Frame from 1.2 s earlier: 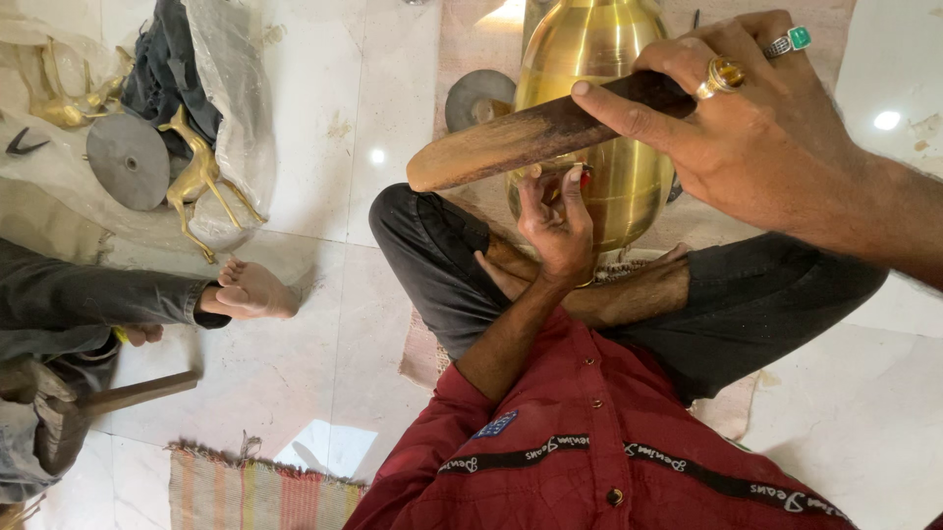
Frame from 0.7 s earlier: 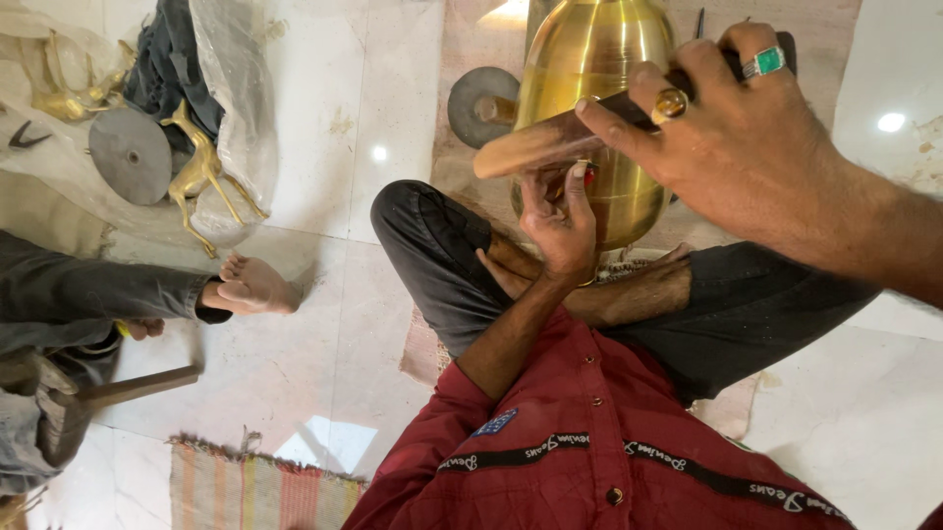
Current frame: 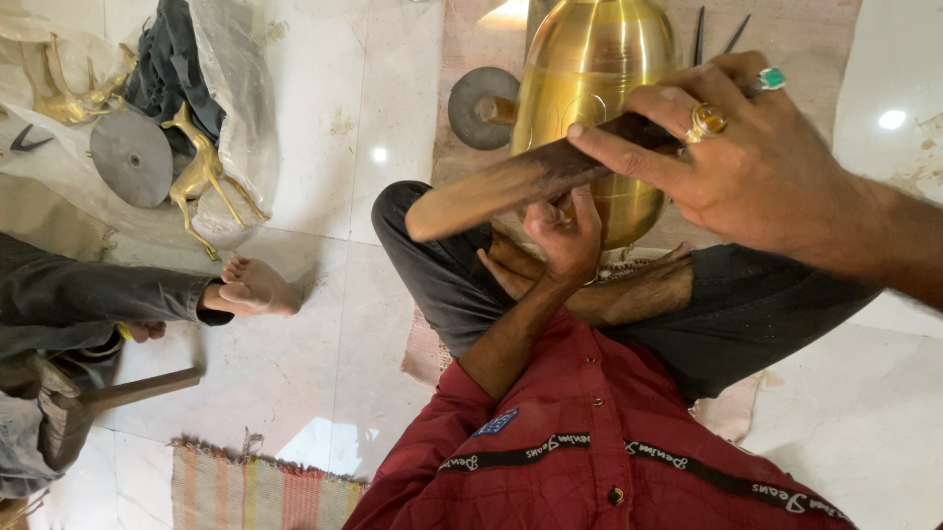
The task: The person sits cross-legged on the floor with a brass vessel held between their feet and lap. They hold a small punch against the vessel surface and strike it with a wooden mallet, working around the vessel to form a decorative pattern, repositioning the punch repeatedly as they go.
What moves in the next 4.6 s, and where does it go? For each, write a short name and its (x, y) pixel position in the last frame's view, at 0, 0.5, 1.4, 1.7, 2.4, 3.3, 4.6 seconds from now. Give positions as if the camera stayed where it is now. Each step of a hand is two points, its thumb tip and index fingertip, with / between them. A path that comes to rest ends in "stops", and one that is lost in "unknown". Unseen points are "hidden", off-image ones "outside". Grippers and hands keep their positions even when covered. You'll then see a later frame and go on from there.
flat wooden mallet stick: (572, 162) (666, 120) (709, 164) (727, 179) (717, 207) (692, 213) (686, 213)
small metal punch: (539, 167) (519, 161) (479, 152) (476, 136) (447, 126) (670, 74) (678, 91)
large brass vase: (594, 100) (594, 100) (598, 117) (600, 113) (602, 117) (601, 128) (601, 128)
left hand: (582, 178)/(572, 174) (539, 164)/(521, 154) (488, 161)/(501, 161) (475, 143)/(495, 145) (455, 130)/(468, 127) (654, 86)/(695, 62) (658, 99)/(694, 93)
right hand: (652, 151)/(585, 137) (710, 165)/(719, 96) (686, 177)/(666, 180) (683, 191)/(671, 188) (662, 220)/(673, 204) (666, 275)/(715, 223) (674, 263)/(715, 216)

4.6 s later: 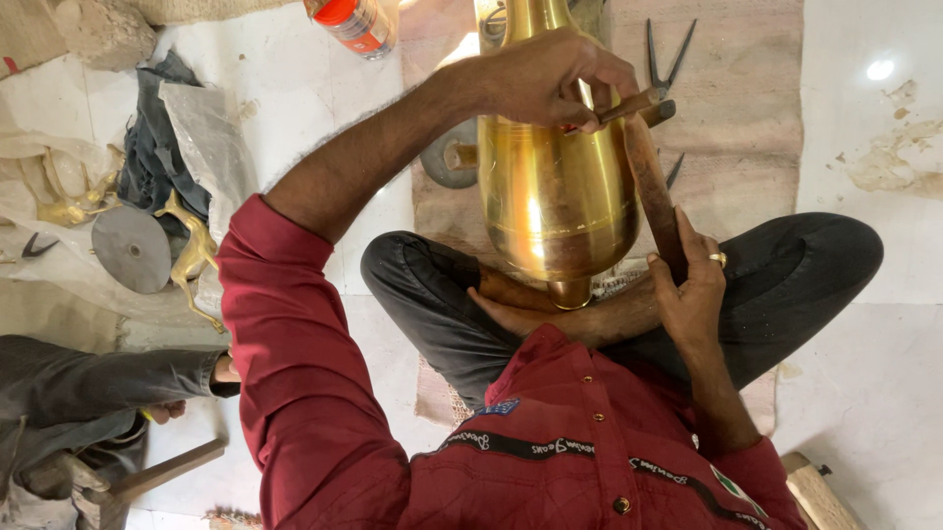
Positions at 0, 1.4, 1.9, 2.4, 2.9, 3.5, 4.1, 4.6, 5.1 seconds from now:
flat wooden mallet stick: (656, 209) (722, 194) (723, 186) (749, 158) (770, 148) (717, 162) (734, 108) (703, 86) (700, 77)
small metal punch: (619, 110) (620, 135) (617, 128) (623, 121) (624, 116) (612, 114) (608, 100) (603, 96) (600, 92)
left hand: (603, 120)/(633, 110) (604, 141)/(630, 133) (599, 135)/(623, 125) (602, 130)/(623, 117) (602, 127)/(629, 111) (588, 124)/(624, 104) (578, 104)/(621, 78) (582, 99)/(622, 66) (584, 105)/(617, 69)
right hand: (654, 256)/(681, 208) (689, 237)/(743, 194) (698, 229)/(748, 185) (705, 216)/(754, 166) (713, 213)/(764, 164) (719, 204)/(753, 157) (743, 172)/(770, 108) (737, 146)/(761, 90) (737, 141)/(743, 75)

